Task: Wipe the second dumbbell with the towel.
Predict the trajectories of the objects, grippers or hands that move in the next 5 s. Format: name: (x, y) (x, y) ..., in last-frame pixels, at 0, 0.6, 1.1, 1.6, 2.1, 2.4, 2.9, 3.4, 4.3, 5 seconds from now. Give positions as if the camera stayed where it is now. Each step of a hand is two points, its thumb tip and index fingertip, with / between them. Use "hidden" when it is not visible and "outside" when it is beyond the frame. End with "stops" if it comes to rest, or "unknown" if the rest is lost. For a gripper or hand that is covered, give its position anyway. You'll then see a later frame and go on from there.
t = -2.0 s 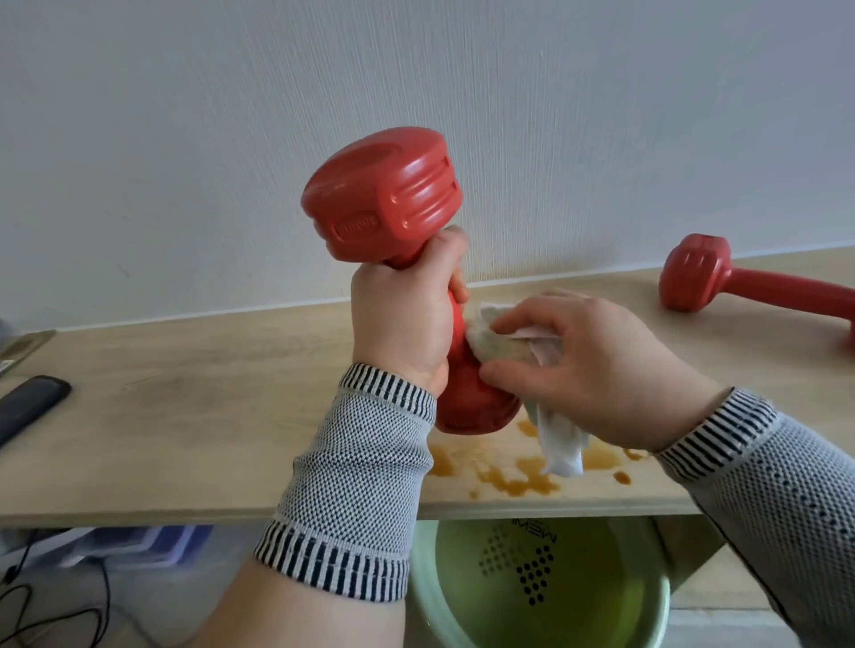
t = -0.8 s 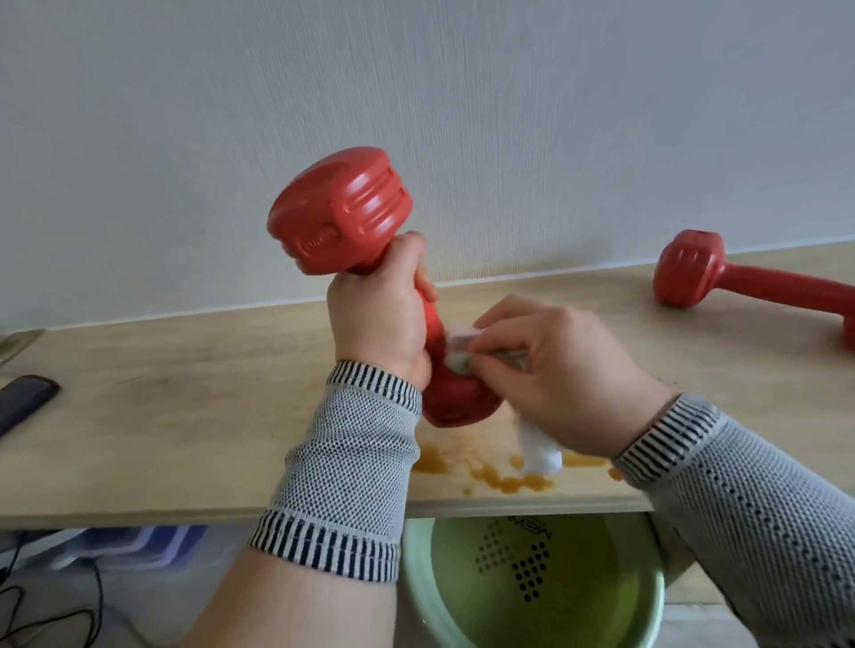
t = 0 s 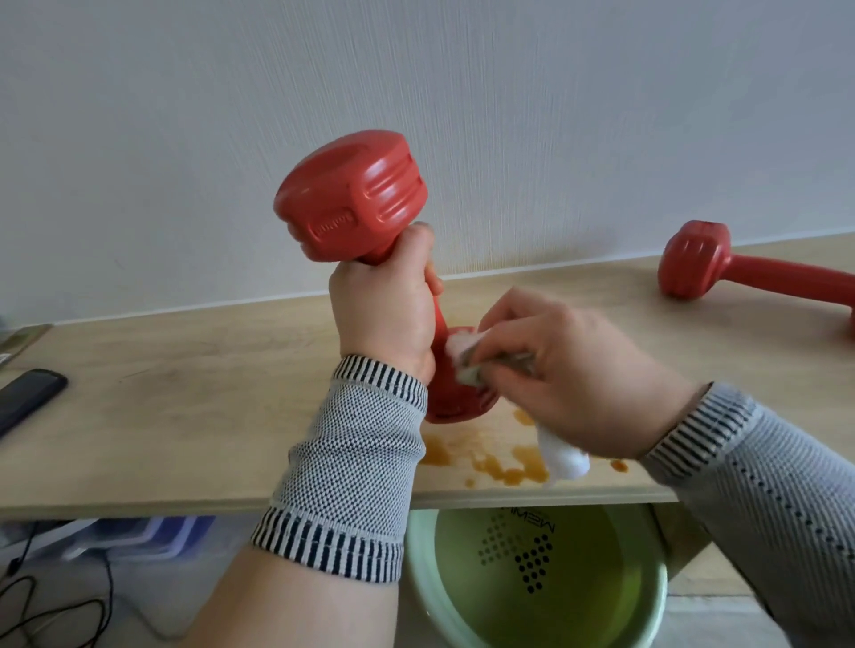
red dumbbell: (407, 297) (410, 291) (420, 286) (400, 291) (414, 285) (429, 295) (443, 307) (459, 304) (361, 303) (357, 314)
white and pale green towel: (524, 394) (527, 393) (588, 392) (569, 387) (516, 360) (543, 392) (560, 402) (574, 395) (588, 345) (505, 361)
left hand: (429, 230)/(432, 267) (432, 224)/(428, 263) (435, 184)/(421, 221) (400, 206)/(404, 238) (442, 228)/(434, 267) (467, 239)/(458, 285) (496, 276)/(478, 293) (503, 269)/(478, 277) (357, 253)/(346, 270) (355, 265)/(352, 282)
right hand: (473, 366)/(458, 365) (468, 357)/(455, 360) (544, 307)/(531, 338) (530, 307)/(524, 317) (491, 324)/(463, 312) (499, 332)/(479, 340) (494, 336)/(478, 338) (510, 321)/(490, 325) (566, 259)/(552, 236) (475, 327)/(463, 315)

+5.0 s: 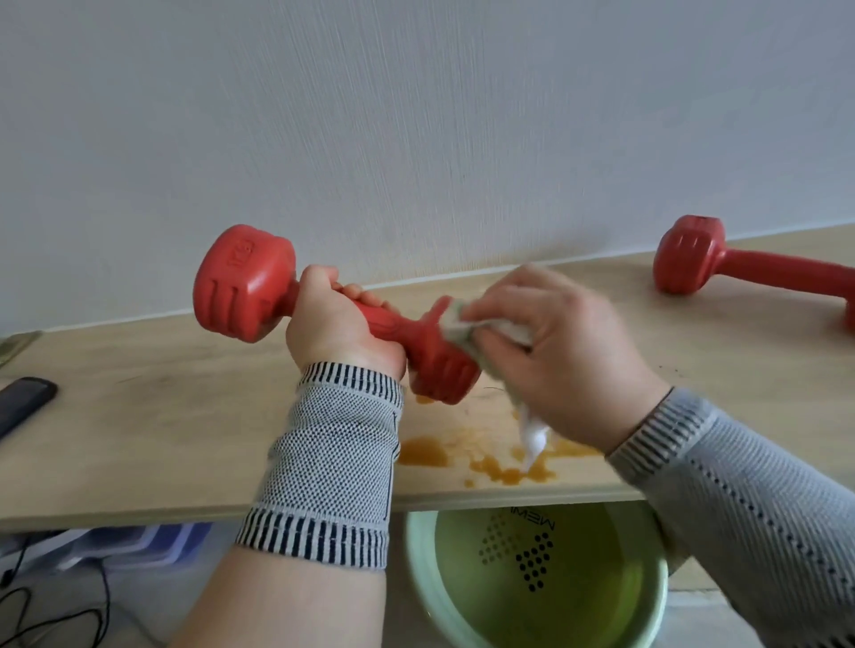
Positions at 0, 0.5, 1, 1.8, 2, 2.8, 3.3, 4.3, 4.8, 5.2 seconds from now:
white and pale green towel: (501, 361) (482, 385) (514, 372) (529, 372) (507, 353) (528, 357) (511, 368) (515, 362) (477, 364) (481, 359)
left hand: (348, 266)/(344, 283) (355, 273)/(351, 289) (353, 282)/(345, 301) (308, 242)/(350, 268) (330, 262)/(333, 280) (340, 265)/(332, 287) (365, 264)/(354, 277) (367, 272)/(354, 286) (346, 275)/(335, 296) (351, 279)/(337, 297)
right hand: (469, 327)/(457, 315) (450, 359)/(432, 344) (476, 326)/(459, 313) (500, 301)/(500, 296) (480, 311)/(469, 299) (502, 295)/(497, 286) (495, 323)/(474, 328) (504, 313)/(479, 317) (483, 344)/(462, 354) (484, 335)/(465, 341)

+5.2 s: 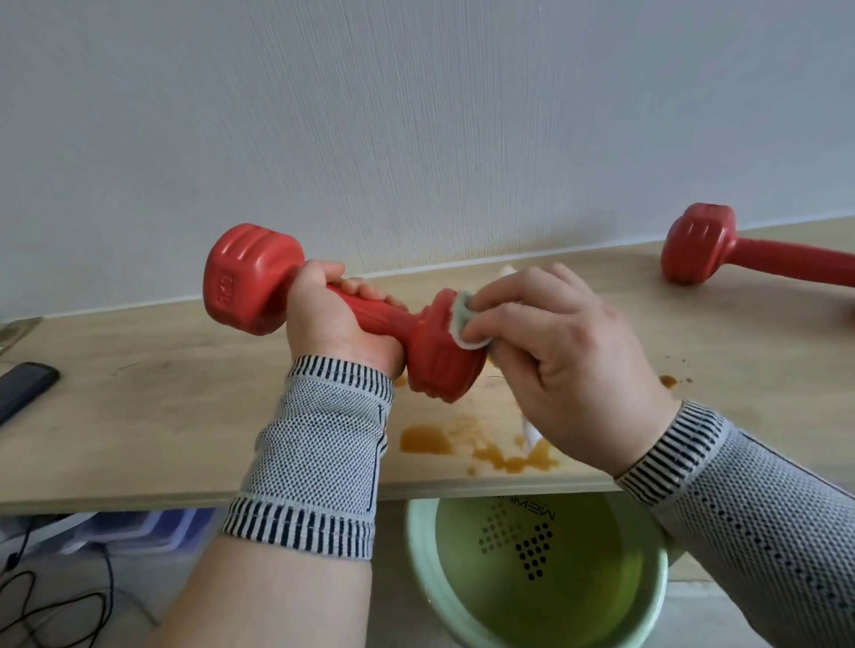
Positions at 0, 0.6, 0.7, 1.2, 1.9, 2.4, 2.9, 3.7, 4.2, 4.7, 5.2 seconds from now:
red dumbbell: (354, 311) (372, 304) (367, 303) (357, 303) (362, 290) (367, 301) (365, 297) (386, 292) (371, 299) (374, 290) (385, 295)
white and pale green towel: (488, 345) (540, 372) (541, 377) (511, 359) (549, 371) (492, 366) (516, 364) (561, 371) (546, 366) (544, 371) (534, 378)
left hand: (355, 263)/(341, 282) (374, 254)/(361, 275) (371, 254)/(360, 273) (361, 257)/(348, 275) (296, 203)/(345, 253) (370, 236)/(372, 265) (370, 231)/(372, 258) (394, 231)/(383, 249) (377, 249)/(367, 265) (376, 225)/(370, 253) (346, 214)/(391, 243)
right hand: (491, 320)/(471, 327) (508, 284)/(496, 285) (489, 316)/(485, 296) (488, 322)/(467, 318) (525, 288)/(514, 282) (475, 332)/(452, 326) (491, 311)/(471, 316) (525, 291)/(507, 291) (512, 297)/(493, 298) (515, 295)/(507, 298) (499, 292)/(496, 295)

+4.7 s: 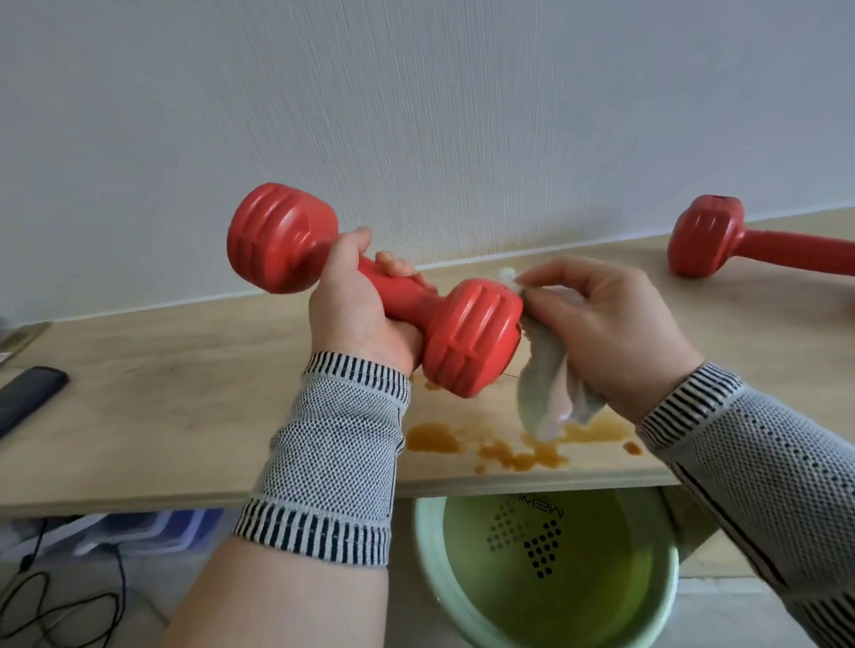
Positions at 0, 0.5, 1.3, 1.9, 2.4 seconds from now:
white and pale green towel: (550, 367) (540, 375) (489, 348) (545, 365) (537, 360)
left hand: (378, 224)/(373, 252) (348, 212)/(394, 241) (356, 240)/(357, 265) (339, 196)/(370, 245) (350, 192)/(376, 235)
right hand: (519, 291)/(512, 294) (503, 288)/(501, 291) (474, 339)/(454, 323) (509, 301)/(487, 303) (511, 311)/(489, 317)

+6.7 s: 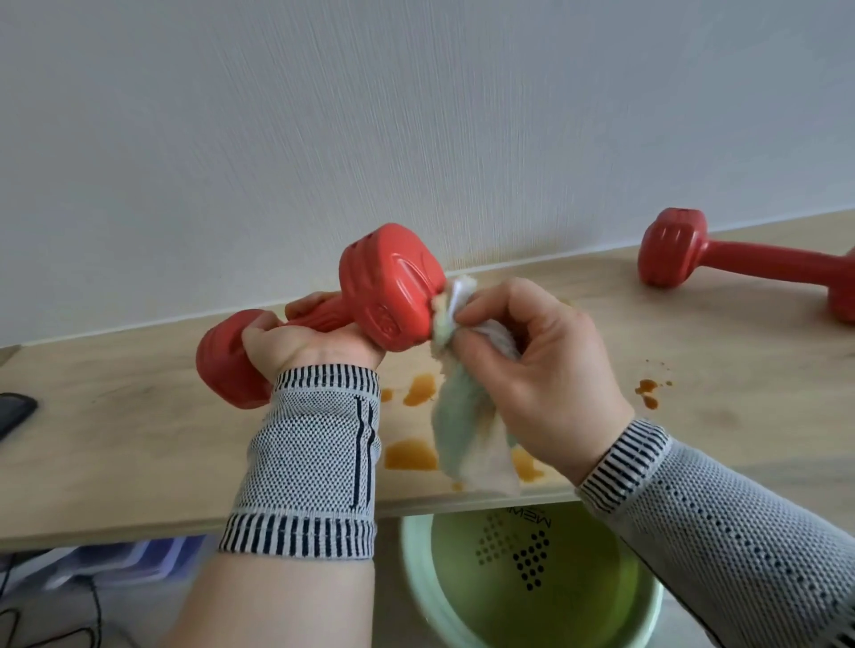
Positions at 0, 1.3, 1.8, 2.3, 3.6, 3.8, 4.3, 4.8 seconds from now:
red dumbbell: hidden hidden (365, 248) (399, 287) (393, 336) (303, 322) (292, 349) (286, 366)
white and pale green towel: (470, 398) hidden (547, 329) (487, 277) (446, 172) (521, 285) (466, 302) (466, 319)

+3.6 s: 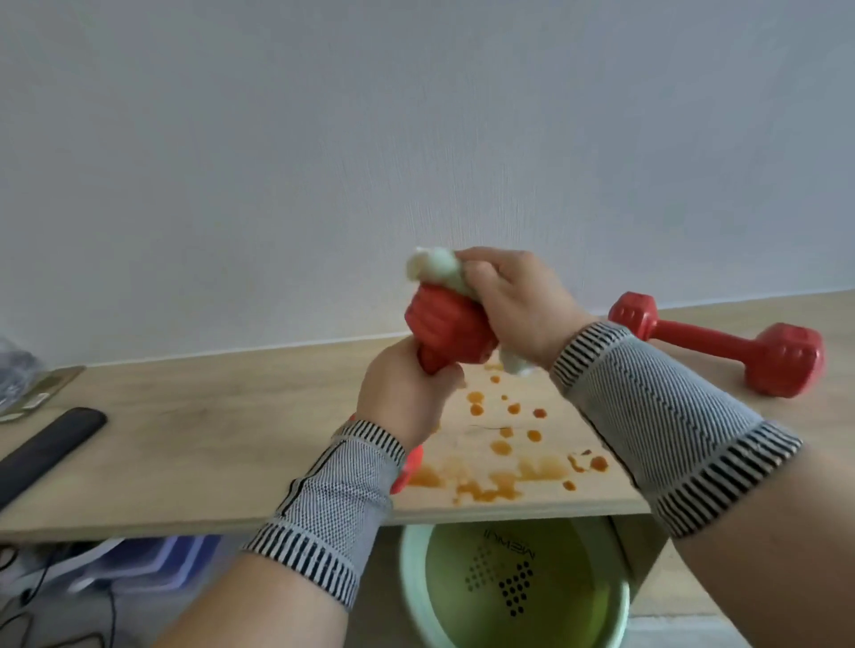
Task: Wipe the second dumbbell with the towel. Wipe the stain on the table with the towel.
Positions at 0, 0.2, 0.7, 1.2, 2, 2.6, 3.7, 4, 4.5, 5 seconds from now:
red dumbbell: (421, 387) (358, 373) (338, 389) (325, 400) (334, 400) (334, 400) (334, 400) (334, 400) (335, 403) (341, 379)
white and pale green towel: (461, 283) (508, 355) (469, 361) (468, 374) (464, 384) (481, 466) (490, 402) (465, 434) (465, 423) (449, 418)
left hand: (449, 361)/(439, 377) (388, 332)/(382, 353) unknown
right hand: (467, 264)/(442, 287) (512, 295)/(491, 321) (476, 323)/(468, 319) (467, 326)/(463, 323) (442, 332)/(443, 333) (437, 428)/(464, 393) (458, 380)/(486, 344) (433, 416)/(431, 375) (419, 380)/(438, 351) (399, 390)/(414, 357)

